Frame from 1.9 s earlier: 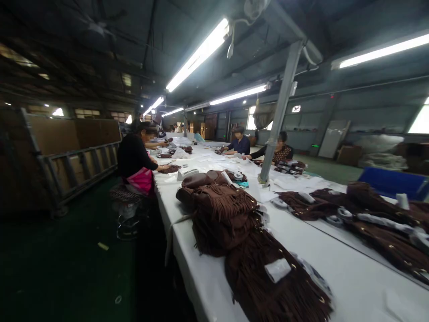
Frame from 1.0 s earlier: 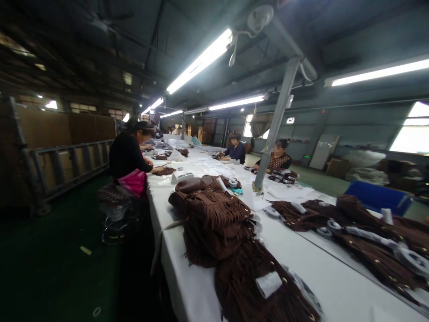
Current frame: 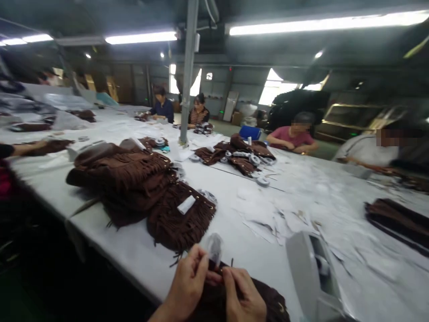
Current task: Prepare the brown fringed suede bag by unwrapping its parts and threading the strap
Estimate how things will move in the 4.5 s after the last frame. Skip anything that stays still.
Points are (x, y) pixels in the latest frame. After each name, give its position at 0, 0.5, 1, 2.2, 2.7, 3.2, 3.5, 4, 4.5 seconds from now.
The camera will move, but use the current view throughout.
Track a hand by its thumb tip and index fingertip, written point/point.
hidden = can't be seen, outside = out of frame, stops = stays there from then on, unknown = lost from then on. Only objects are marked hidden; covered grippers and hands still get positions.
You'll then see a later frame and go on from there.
brown fringed suede bag: (258, 304) (242, 310) outside stops
strap in translucent white wrapping: (214, 249) (237, 253) (234, 251) (231, 248) (228, 249) (225, 246) (225, 245) (224, 247) (226, 264)
left hand: (211, 255)/(211, 263) (220, 262)/(224, 260) (217, 261)/(218, 269) (208, 264)/(209, 256) (205, 261)/(207, 260) (203, 258)/(204, 256) (207, 262)/(205, 260) (205, 263)/(205, 258) (208, 271)/(212, 268)

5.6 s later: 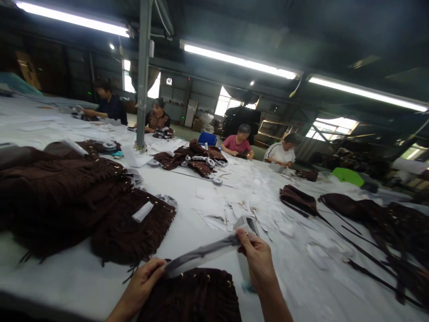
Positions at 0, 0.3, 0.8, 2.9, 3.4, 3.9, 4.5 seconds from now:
strap in translucent white wrapping: (204, 252) (205, 255) (209, 259) (211, 267) (205, 254) (201, 254) (192, 250)
left hand: (166, 266)/(170, 265) (165, 267)/(169, 266) (166, 269)/(169, 267) (188, 276)/(186, 279) (192, 257)/(194, 262) (194, 260)/(190, 259) (185, 243)/(183, 254)
right hand: (239, 229)/(235, 233) (247, 237)/(240, 239) (250, 240)/(243, 243) (231, 235)/(234, 259) (217, 233)/(215, 248) (210, 236)/(208, 251) (202, 236)/(193, 245)

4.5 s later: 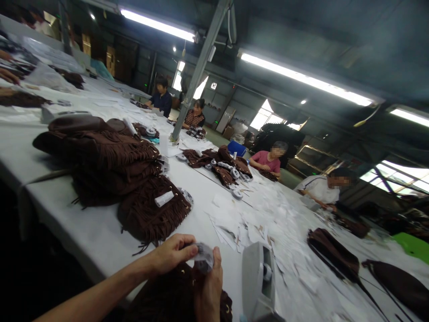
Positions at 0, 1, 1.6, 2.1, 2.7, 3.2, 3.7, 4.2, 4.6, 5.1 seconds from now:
brown fringed suede bag: (174, 299) (174, 299) (174, 299) (174, 299) (174, 299) (174, 299) (174, 299) (174, 299) (174, 299) (185, 304)
strap in translucent white wrapping: (203, 257) (193, 250) (193, 250) (196, 246) (195, 256) (198, 254) (199, 260) (199, 260) (200, 265) (198, 261)
left hand: (201, 247)/(194, 256) (195, 246)/(182, 253) (194, 243)/(187, 252) (193, 247)/(196, 252) (194, 261)/(193, 264) (196, 252)/(199, 256) (196, 257)/(192, 264) (196, 256)/(193, 266) (199, 262)/(196, 268) (207, 238)/(207, 262)
right hand: (215, 246)/(204, 252) (201, 243)/(196, 245) (207, 236)/(200, 249) (211, 237)/(201, 243) (197, 267)/(192, 250) (201, 258)/(200, 251) (200, 262)/(199, 253) (202, 263)/(201, 257) (200, 259)/(201, 260) (205, 260)/(205, 248)

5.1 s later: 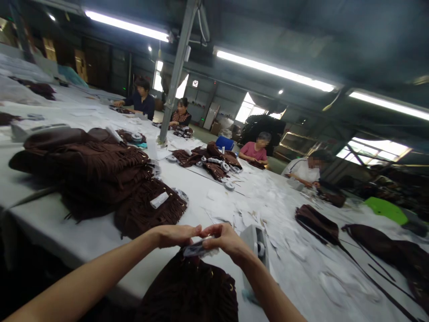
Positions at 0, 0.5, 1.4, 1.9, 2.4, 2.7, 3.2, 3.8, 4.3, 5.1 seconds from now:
brown fringed suede bag: (193, 292) (199, 298) (194, 292) (193, 289) (189, 294) (187, 299) (186, 293) (186, 288) stops
strap in translucent white wrapping: (197, 248) (201, 250) (201, 241) (198, 239) (197, 239) (198, 240) (195, 236) (194, 231) (193, 226) (190, 224)
left hand: (203, 226)/(206, 248) (204, 243)/(208, 253) (199, 238)/(204, 245) (196, 235)/(196, 244) (196, 235)/(199, 240) (199, 236)/(199, 243) (194, 229)/(195, 240) (192, 226)/(194, 235) (191, 222)/(191, 232) (189, 221)/(189, 229)
right hand: (204, 245)/(203, 235) (204, 246)/(202, 234) (204, 238)/(198, 241) (203, 243)/(206, 231) (203, 241)/(204, 231) (200, 236)/(203, 226) (205, 233)/(205, 228) (201, 239)/(200, 238) (222, 224)/(221, 220) (212, 229)/(211, 242)

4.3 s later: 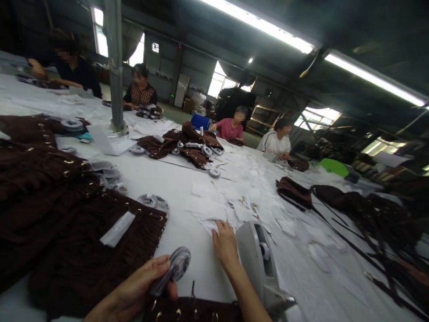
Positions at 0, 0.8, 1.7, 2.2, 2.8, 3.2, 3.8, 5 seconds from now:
strap in translucent white wrapping: (178, 264) (173, 261) (184, 298) outside outside outside outside outside
small brown cardboard strip: hidden (203, 256) (190, 305) (192, 310) (195, 317) (197, 321) outside (195, 311)
left hand: (174, 260)/(176, 274) (170, 258)/(172, 268) (179, 307)/(179, 315) outside outside outside outside outside
right hand: (215, 231)/(213, 225) (206, 261)/(208, 275) (194, 310)/(182, 300) outside outside outside outside outside

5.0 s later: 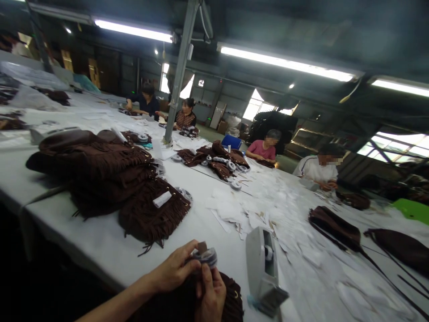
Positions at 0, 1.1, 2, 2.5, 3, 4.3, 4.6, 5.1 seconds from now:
strap in translucent white wrapping: (206, 259) (199, 250) (198, 252) (199, 260) (199, 255) (197, 272) (193, 265) (203, 261)
small brown cardboard strip: (202, 248) (194, 239) (194, 237) (201, 245) (199, 240) (205, 247) (204, 246) (202, 248)
left hand: (198, 262)/(201, 258) (196, 249)/(195, 252) (198, 249)/(195, 255) (201, 257)/(198, 264) (198, 259)/(199, 263) (206, 247)/(197, 260) (201, 251)/(197, 259) (201, 262)/(202, 264)
right hand: (205, 266)/(200, 266) (199, 260)/(196, 265) (206, 267)/(202, 262) (203, 255)/(200, 254) (206, 266)/(199, 250) (206, 271)/(199, 259) (204, 264)/(199, 258) (211, 259)/(212, 236)

